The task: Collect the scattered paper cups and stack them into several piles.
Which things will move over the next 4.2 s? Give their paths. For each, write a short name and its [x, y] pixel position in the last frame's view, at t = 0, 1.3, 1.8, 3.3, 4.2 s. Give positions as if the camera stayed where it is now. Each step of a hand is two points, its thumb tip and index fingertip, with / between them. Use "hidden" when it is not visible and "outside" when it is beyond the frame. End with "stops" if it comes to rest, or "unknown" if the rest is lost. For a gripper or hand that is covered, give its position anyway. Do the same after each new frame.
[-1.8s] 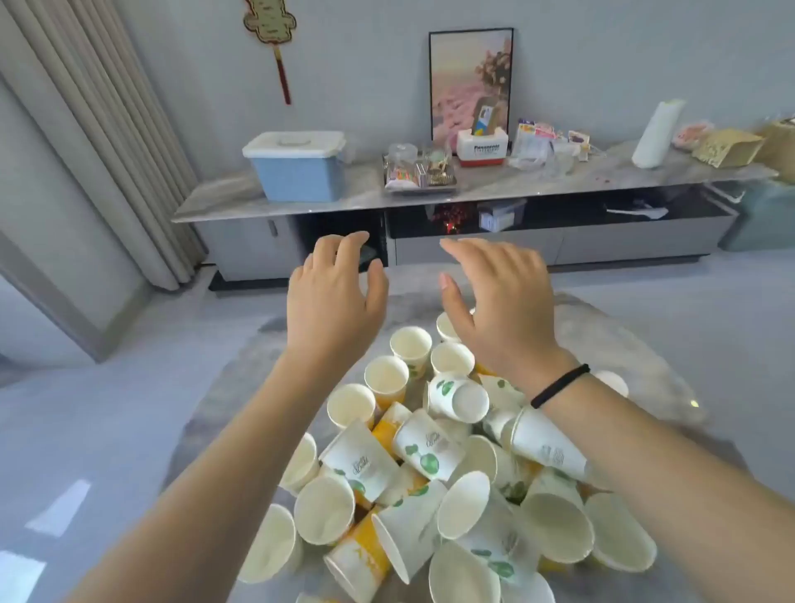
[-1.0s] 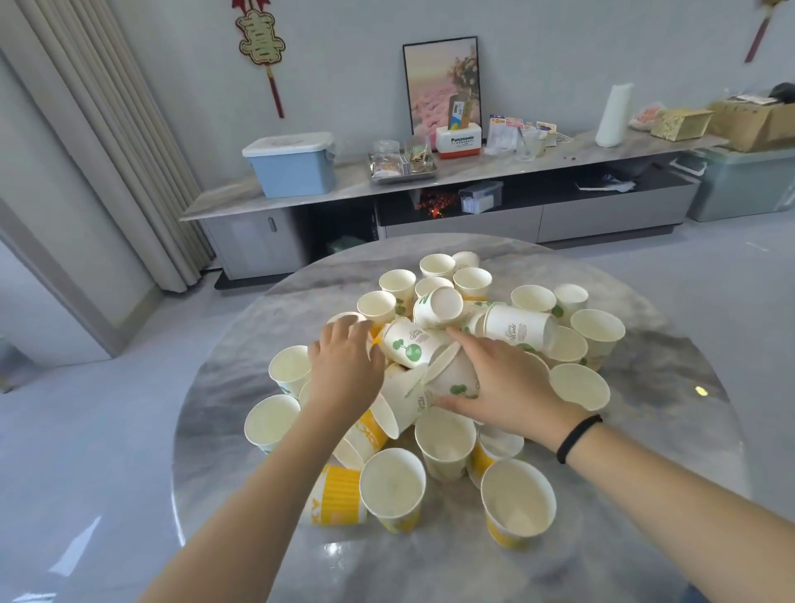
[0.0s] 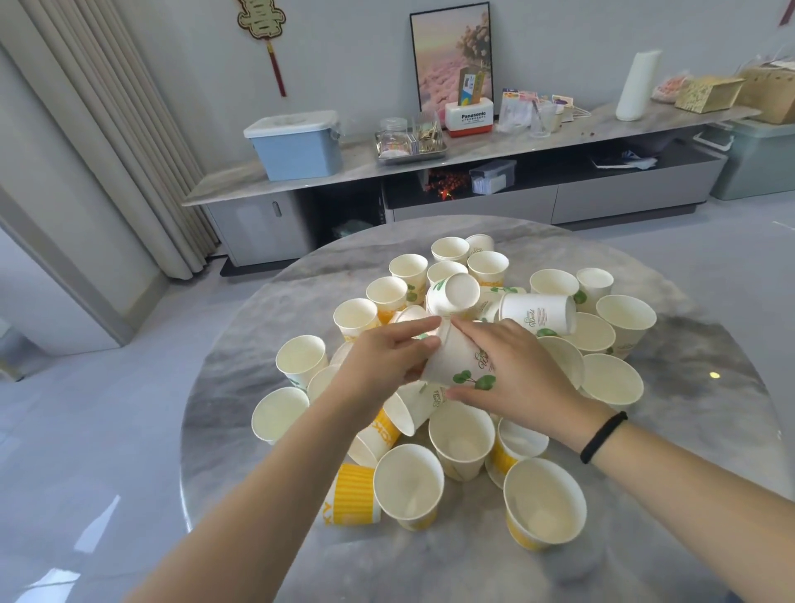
white leaf-print cup stack: [460, 358] [474, 344] [476, 345] [504, 310] [675, 352]
white leaf-print paper cup: [411, 317] [419, 337] [428, 326] hidden hidden
left hand: [436, 340]/[440, 322] [411, 322]/[405, 302] [419, 312]/[428, 302] [460, 268]/[458, 285] [565, 360]/[547, 343]
right hand: [442, 388]/[449, 309] [458, 366]/[468, 299] [456, 367]/[470, 309] [485, 328]/[510, 276] [644, 380]/[671, 305]

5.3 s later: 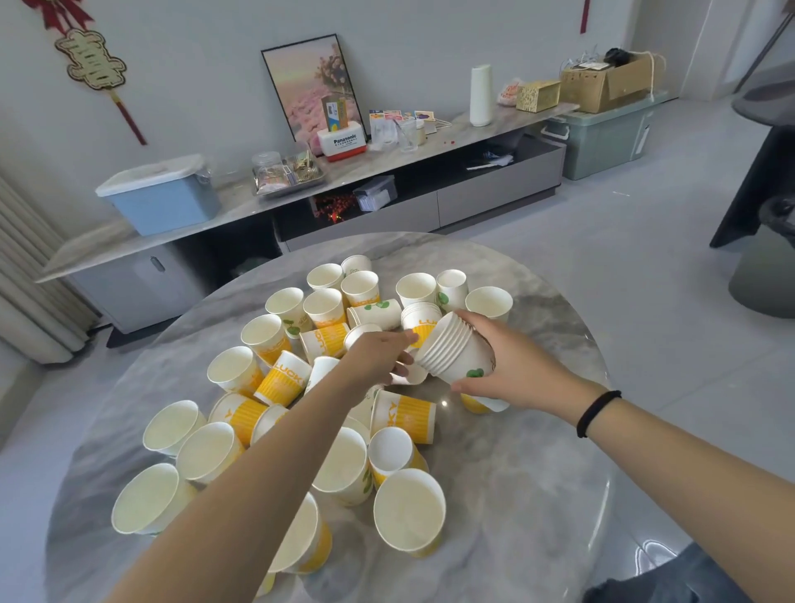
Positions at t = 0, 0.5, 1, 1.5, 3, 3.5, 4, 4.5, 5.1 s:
white leaf-print cup stack: [460, 352] [449, 354] [448, 360] [425, 358] [452, 274] [483, 238] [479, 256] stops
white leaf-print paper cup: [407, 370] [392, 352] [392, 352] [392, 352] hidden hidden hidden hidden hidden
white leaf-print paper cup: [361, 337] [376, 339] [368, 324] [378, 326] hidden hidden hidden hidden hidden
white leaf-print paper cup: [451, 288] [451, 288] [451, 288] [451, 288] [451, 288] [451, 288] [451, 288] [454, 265] [428, 203]
white leaf-print paper cup: [489, 306] [489, 306] [489, 306] [489, 306] [489, 306] [489, 306] [489, 306] [497, 279] [473, 223]
left hand: [413, 332]/[421, 347] [398, 350]/[377, 342] [381, 336]/[383, 333] [383, 334]/[375, 324] [449, 280]/[437, 280] [477, 230]/[486, 230] [469, 265]/[461, 237] [461, 251]/[439, 229] [448, 215]/[428, 221]
right hand: [446, 386]/[451, 305] [438, 379]/[449, 311] [435, 386]/[445, 313] [415, 382]/[423, 312] [434, 305]/[455, 249] [476, 255]/[488, 226] [488, 270]/[494, 270] [507, 250]/[511, 261] [498, 211]/[500, 220]

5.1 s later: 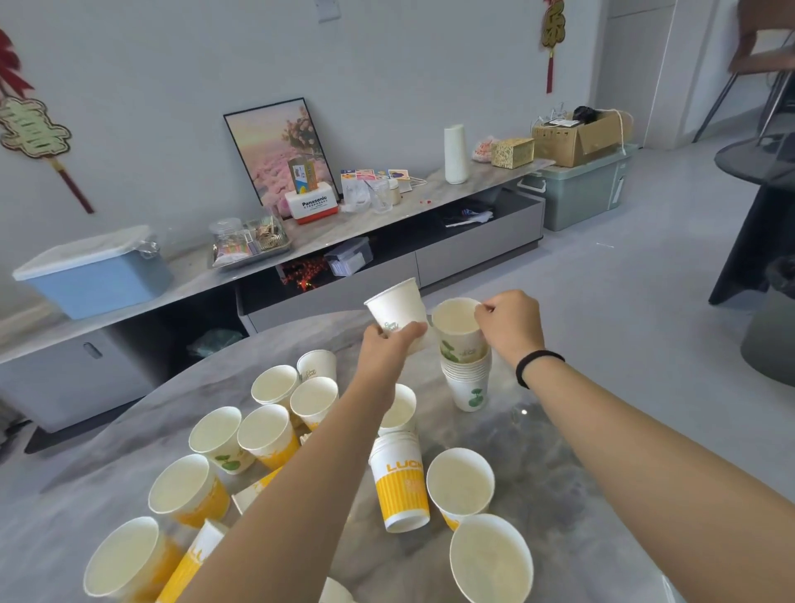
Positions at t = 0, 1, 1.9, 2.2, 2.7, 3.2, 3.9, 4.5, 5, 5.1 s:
white leaf-print nested cups: [336, 444] [336, 444] [354, 445] [331, 439] [343, 503] [359, 529] [355, 524] [358, 530] outside outside
white paper cup: [270, 596] [270, 596] [270, 596] [270, 596] [270, 596] [264, 571] hidden hidden hidden hidden
white leaf-print paper cup: outside outside outside outside outside outside outside [291, 568] [257, 602] outside
left hand: [426, 323]/[402, 322] [476, 359]/[432, 313] [332, 473]/[323, 434] [330, 466]/[311, 399] [232, 541]/[250, 509] [271, 524]/[277, 518] [304, 600]/[295, 581] [292, 580]/[300, 533] [230, 543]/[264, 531] [203, 567]/[245, 563]
right hand: [490, 311]/[494, 329] [480, 329]/[470, 305] [354, 451]/[344, 419] [328, 480]/[318, 412] [311, 569]/[338, 479] [338, 597]/[351, 487] [340, 590]/[348, 482] [349, 596]/[339, 483] outside/[227, 580] outside/[220, 586]

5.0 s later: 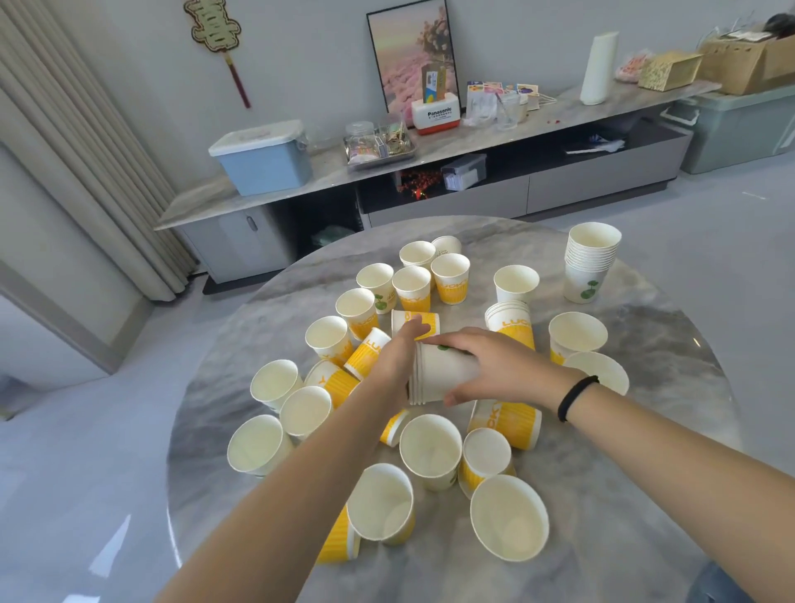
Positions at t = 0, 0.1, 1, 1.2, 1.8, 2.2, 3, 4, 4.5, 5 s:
white leaf-print nested cups: [443, 373] [435, 375] [366, 388] [367, 389] [411, 357] [460, 355] [462, 341] [445, 320] [460, 318] [487, 289]
white leaf-print paper cup: [276, 385] [276, 385] [277, 384] [269, 393] [298, 333] [408, 333] hidden hidden hidden hidden
white leaf-print paper cup: [260, 446] [260, 446] [260, 446] [257, 468] [269, 391] [388, 381] [372, 338] hidden hidden hidden
white leaf-print paper cup: [376, 285] [376, 285] [376, 285] [376, 285] [376, 285] [376, 285] [376, 285] [376, 276] [383, 260] [452, 270]
left hand: [422, 317]/[433, 324] [406, 325]/[422, 337] [251, 407]/[284, 384] [259, 429]/[284, 396] [279, 349]/[289, 349] [385, 346]/[392, 359] [349, 317]/[348, 345] [381, 289]/[380, 272] [370, 269]/[384, 245] [442, 253]/[453, 249]
right hand: [438, 400]/[421, 335] [432, 403]/[415, 338] [360, 414]/[361, 352] [361, 415]/[362, 352] [402, 380]/[406, 325] [453, 376]/[446, 329] [465, 361]/[456, 313] [438, 337]/[442, 294] [455, 331]/[460, 296] [476, 299]/[491, 272]

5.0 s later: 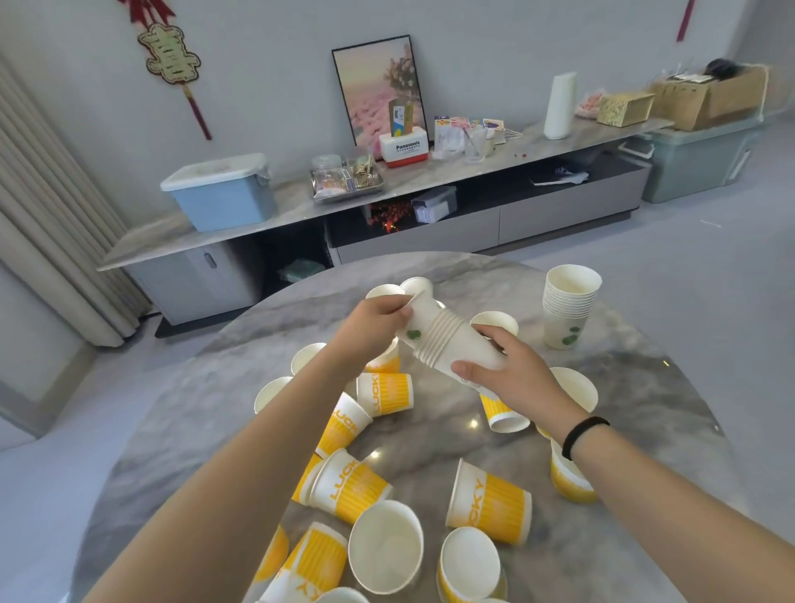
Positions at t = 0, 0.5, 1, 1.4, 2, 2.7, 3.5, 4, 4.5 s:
white leaf-print nested cups: [462, 349] [487, 307] [502, 312] [501, 318] [484, 319] [508, 316] [581, 297] [620, 218] [582, 268]
white leaf-print paper cup: [416, 286] [427, 286] [424, 298] [429, 265] hidden hidden hidden hidden hidden
white leaf-print paper cup: [384, 292] [384, 292] [384, 292] [384, 292] [384, 292] [452, 271] hidden hidden hidden
left hand: [410, 308]/[422, 302] [413, 272]/[426, 272] [425, 281]/[427, 283] [435, 235]/[439, 231] [440, 265]/[444, 271] [440, 262]/[440, 252] [570, 278]/[550, 260] [607, 195]/[602, 180] [571, 254]/[561, 247]
right hand: [450, 362]/[465, 327] [477, 320]/[502, 291] [494, 326]/[512, 298] [492, 327]/[512, 303] [473, 330]/[497, 304] [502, 327]/[523, 297] [571, 309]/[594, 273] [591, 246]/[617, 213] [567, 285]/[586, 256]

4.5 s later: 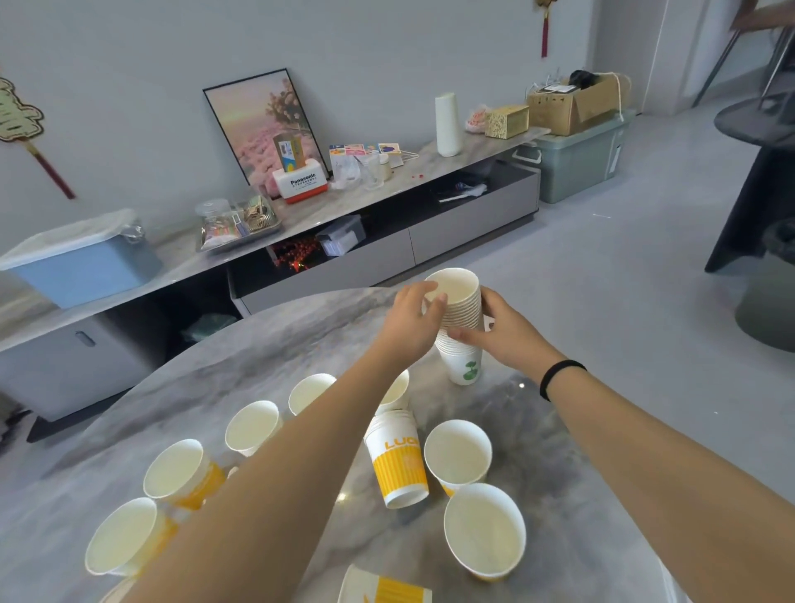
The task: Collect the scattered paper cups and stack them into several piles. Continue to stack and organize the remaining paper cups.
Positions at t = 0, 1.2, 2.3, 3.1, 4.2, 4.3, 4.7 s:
yellow LUCKY cup stack: [397, 459] [385, 470] [375, 500] [258, 559] outside outside outside
yellow LUCKY paper cup: [384, 588] [384, 588] [384, 588] [384, 588] [263, 528] [244, 546] hidden
left hand: [443, 292]/[437, 282] [404, 466]/[365, 441] [390, 551]/[338, 438] outside/[224, 497] outside/[197, 555] outside/[186, 549] outside/[184, 552]
right hand: [447, 326]/[465, 287] [427, 446]/[444, 394] [459, 569]/[440, 472] [344, 586]/[347, 527] [243, 586]/[261, 541] [242, 593]/[229, 565] outside/[313, 547]

